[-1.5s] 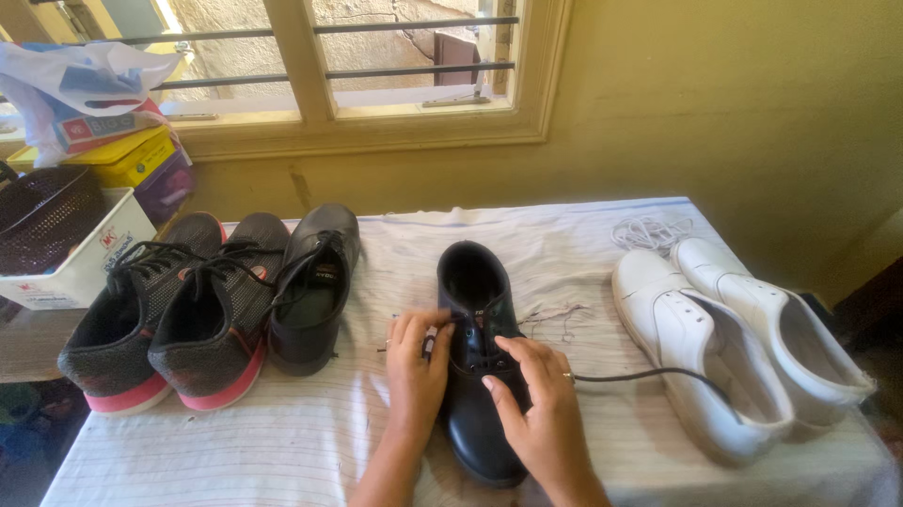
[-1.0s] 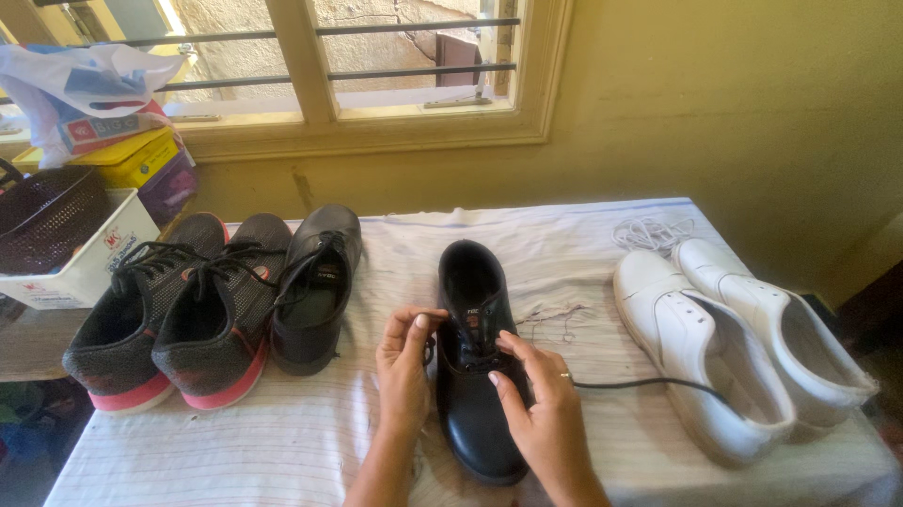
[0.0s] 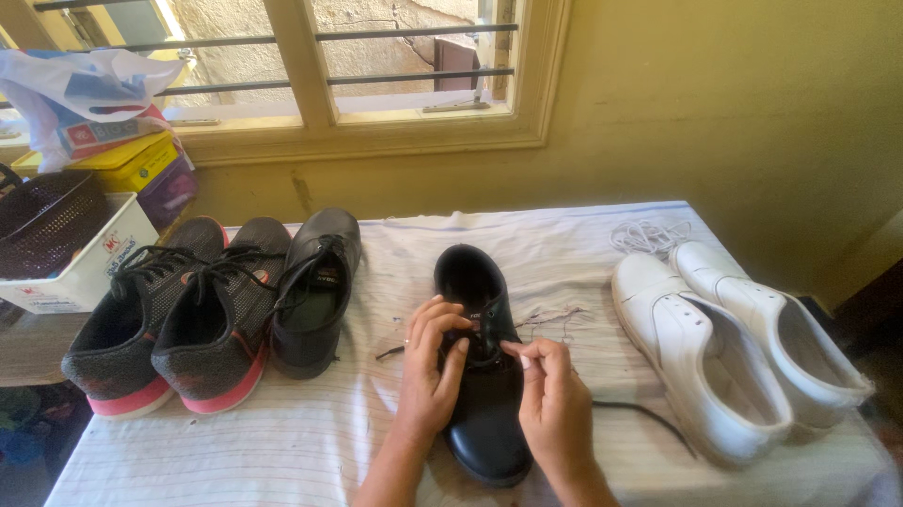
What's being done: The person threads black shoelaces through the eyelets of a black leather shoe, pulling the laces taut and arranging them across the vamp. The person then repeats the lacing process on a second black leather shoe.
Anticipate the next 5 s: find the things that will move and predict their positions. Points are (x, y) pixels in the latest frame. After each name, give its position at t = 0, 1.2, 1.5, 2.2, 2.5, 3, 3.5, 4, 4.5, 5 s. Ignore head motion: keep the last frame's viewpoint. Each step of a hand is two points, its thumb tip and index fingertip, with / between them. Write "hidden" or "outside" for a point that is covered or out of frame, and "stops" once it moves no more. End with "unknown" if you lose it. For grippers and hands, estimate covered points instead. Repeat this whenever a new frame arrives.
left hand: (462, 343)/(464, 326) (468, 341)/(462, 333) (465, 349)/(474, 338) (483, 341)/(472, 345) (465, 348)/(473, 338) (453, 351)/(467, 335) (464, 338)/(465, 332) (456, 333)/(461, 328) (431, 336)/(435, 337) (467, 346)/(475, 328)
right hand: (526, 355)/(528, 349) (493, 384)/(508, 333) (493, 383)/(505, 340) (493, 382)/(505, 340) (494, 382)/(506, 340) (494, 380)/(497, 332) (494, 371)/(501, 359) (491, 370)/(497, 354) (491, 372)/(496, 340) (490, 375)/(490, 358)

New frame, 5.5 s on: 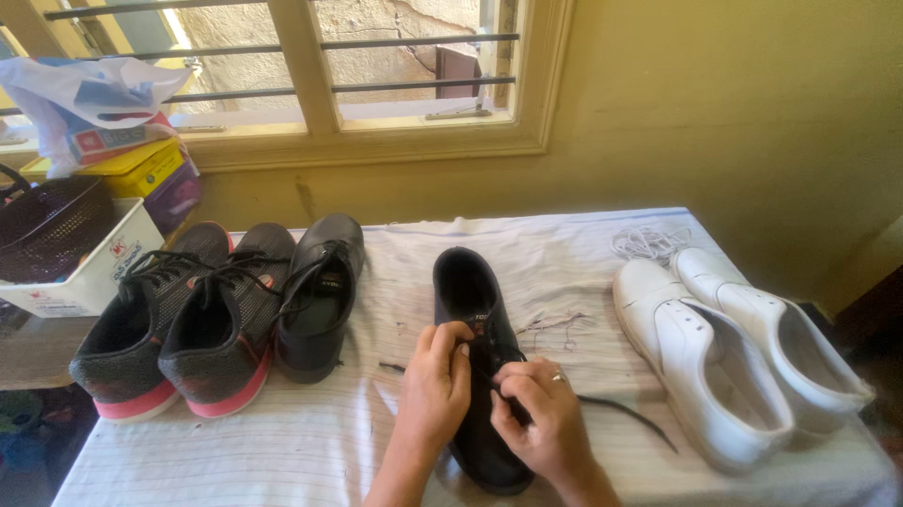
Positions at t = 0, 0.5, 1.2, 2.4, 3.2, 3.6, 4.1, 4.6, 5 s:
black shoelace: (487, 359) (488, 361) (493, 362) (507, 359) (505, 360) (514, 359) (540, 334) (564, 343) (496, 352)
right hand: (493, 393)/(506, 391) (493, 393)/(494, 386) (500, 401)/(507, 397) (539, 378)/(536, 369) (526, 384)/(527, 366) (534, 389)/(535, 387) (625, 340)/(610, 342) (651, 353)/(674, 314) (505, 378)/(499, 346)

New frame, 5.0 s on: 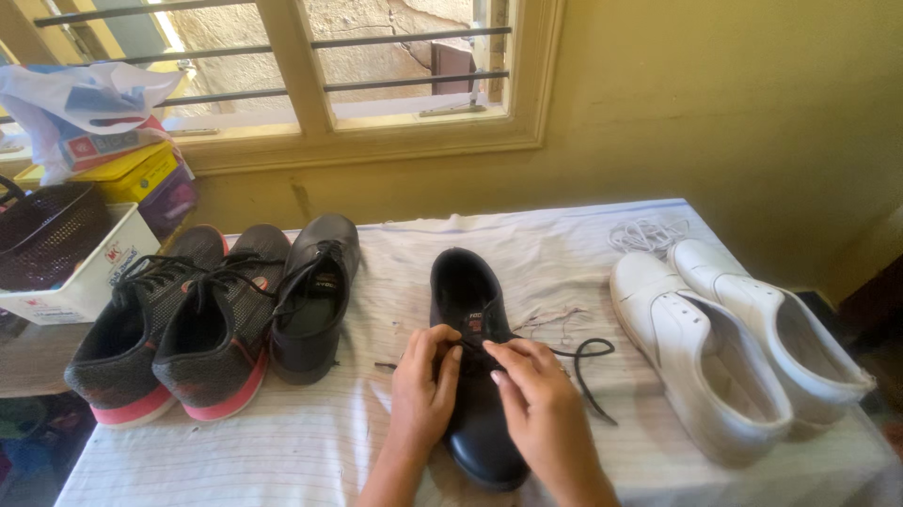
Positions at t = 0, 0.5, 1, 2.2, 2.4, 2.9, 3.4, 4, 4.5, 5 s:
right hand: (497, 373)/(491, 342) (490, 371)/(489, 366) (487, 368)/(484, 358) (485, 383)/(485, 372) (477, 383)/(485, 366) (484, 403)/(494, 401) (486, 392)/(492, 375) (496, 387)/(500, 380) (492, 393)/(488, 382) (546, 365)/(529, 333)

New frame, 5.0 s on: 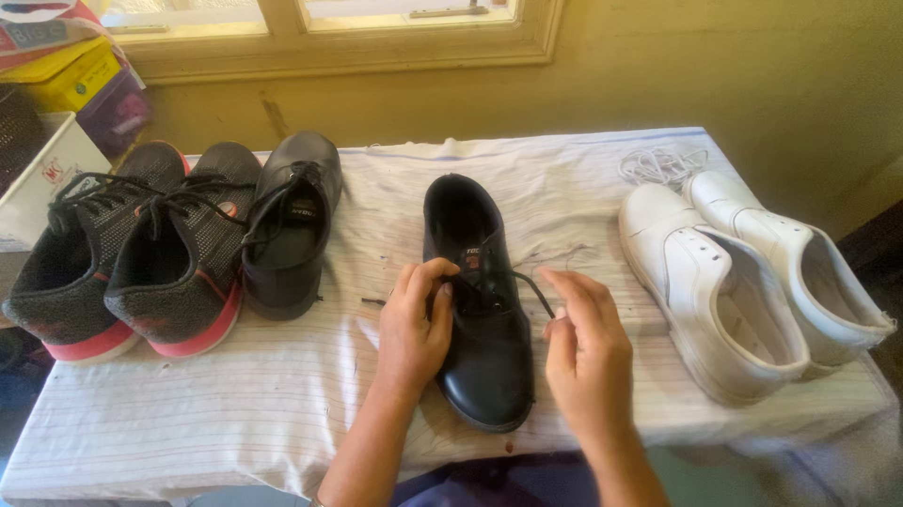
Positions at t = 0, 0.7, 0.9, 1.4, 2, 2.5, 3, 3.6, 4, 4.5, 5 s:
black shoelace: (498, 287) (511, 280) (512, 280) (493, 288) (501, 321) (522, 314) (491, 310) (492, 293) stops
left hand: (445, 286)/(449, 267) (460, 302)/(455, 268) (471, 311)/(456, 270) (456, 295)/(454, 269) stops
right hand: (559, 312)/(542, 277) (475, 336)/(459, 291) (477, 334)/(464, 289) (487, 321)/(474, 303) (518, 340)/(506, 336) (576, 336)/(562, 327) (510, 363)/(496, 338) (457, 331)/(468, 315) (460, 336)/(476, 317) (472, 329)/(479, 328) (471, 331)/(479, 333)

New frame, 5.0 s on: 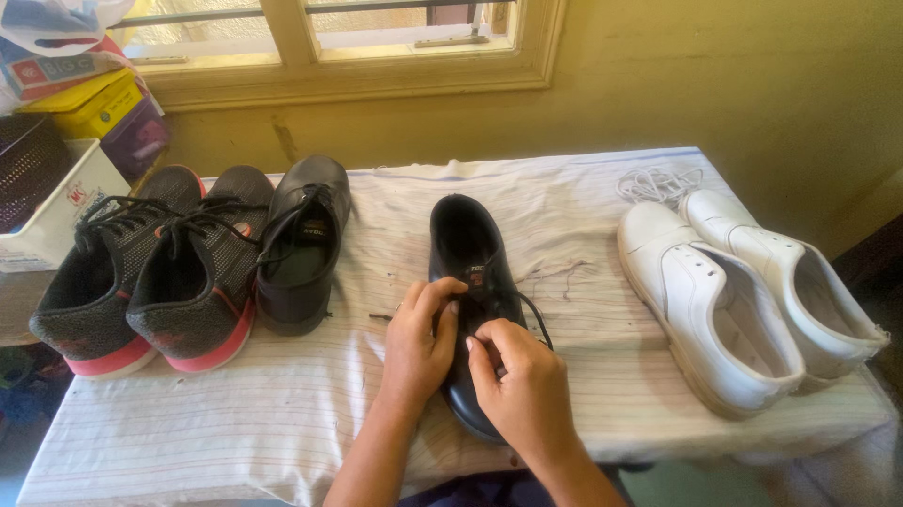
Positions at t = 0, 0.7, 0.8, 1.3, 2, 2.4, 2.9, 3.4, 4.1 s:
black shoelace: (492, 306) (510, 329) (509, 333) (516, 346) (539, 325) (519, 334) (496, 308) stops
right hand: (473, 339)/(480, 341) (525, 341)/(523, 351) (532, 352)/(532, 363) (578, 390)/(582, 397) (617, 336)/(616, 329) (552, 339)/(542, 323) (475, 342)/(473, 317) (479, 336)/(477, 330) (482, 359)/(487, 352)

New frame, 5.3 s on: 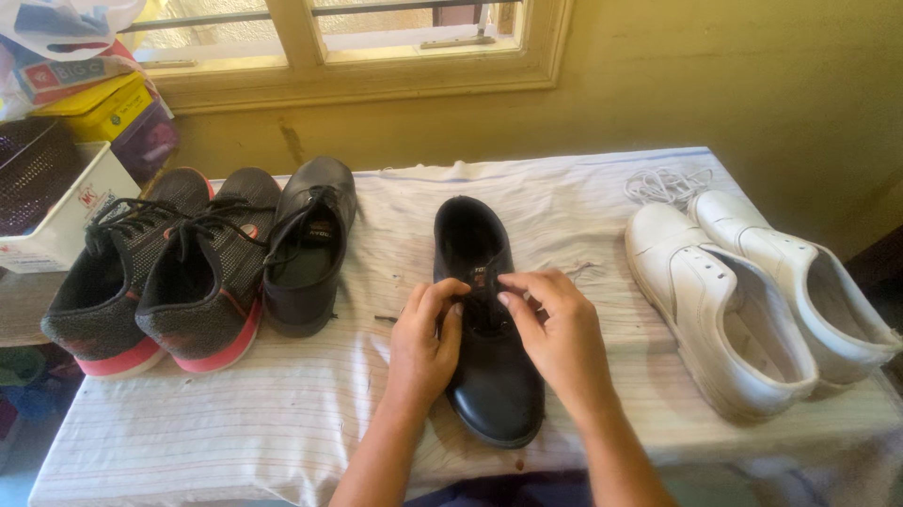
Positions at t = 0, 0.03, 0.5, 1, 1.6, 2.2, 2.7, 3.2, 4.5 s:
black shoelace: (490, 304) (489, 304) (575, 281) (559, 286) (535, 294) (486, 303) (488, 312) (487, 315) (478, 309)
right hand: (506, 296)/(504, 281) (505, 294)/(504, 281) (764, 286)/(765, 287) unknown

